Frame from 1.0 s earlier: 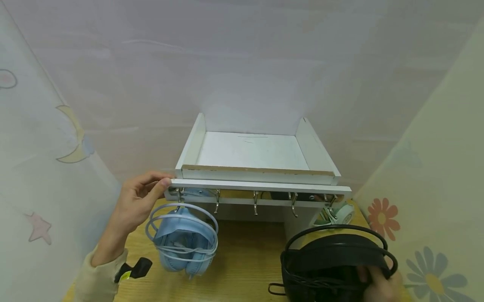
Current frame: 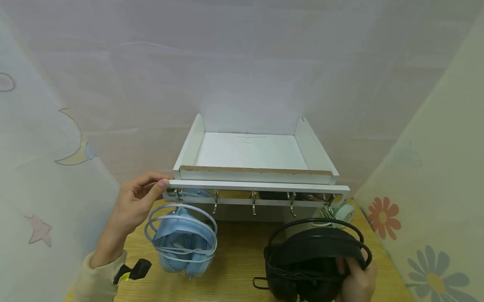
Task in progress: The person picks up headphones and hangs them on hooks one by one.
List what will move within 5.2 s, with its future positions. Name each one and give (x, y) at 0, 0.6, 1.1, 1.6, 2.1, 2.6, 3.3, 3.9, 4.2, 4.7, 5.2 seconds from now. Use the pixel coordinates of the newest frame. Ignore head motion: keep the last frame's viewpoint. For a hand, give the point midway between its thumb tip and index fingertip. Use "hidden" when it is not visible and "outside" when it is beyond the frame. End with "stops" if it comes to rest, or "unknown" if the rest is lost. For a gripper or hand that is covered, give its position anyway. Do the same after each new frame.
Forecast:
black headphones: hidden (302, 263) (292, 261) (285, 260) (278, 261) (269, 262) (264, 259) (262, 255) (261, 254) (258, 250) (257, 248)

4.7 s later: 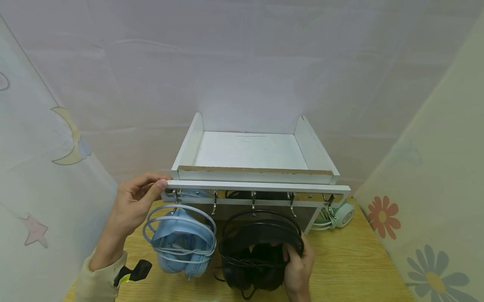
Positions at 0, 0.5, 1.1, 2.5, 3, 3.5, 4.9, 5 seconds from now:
black headphones: (258, 251) (257, 249) (255, 246) (252, 241) (252, 237) stops
right hand: (288, 237) (286, 235) (284, 232) (277, 231) (276, 231) (276, 230) (306, 239) (312, 240)

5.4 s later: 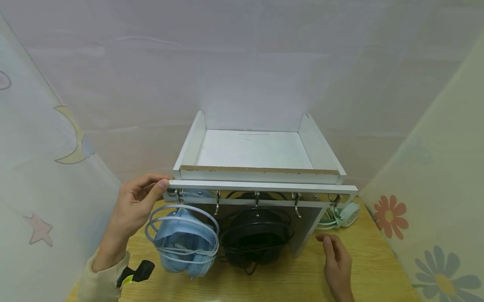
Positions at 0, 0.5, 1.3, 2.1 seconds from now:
right hand: (329, 239) (331, 232) (330, 225) (326, 224)

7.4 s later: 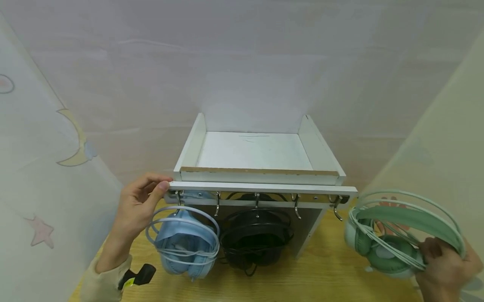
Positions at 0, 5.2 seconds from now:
mint green headphones: (399, 236) (342, 254)
right hand: (446, 246) (390, 244)

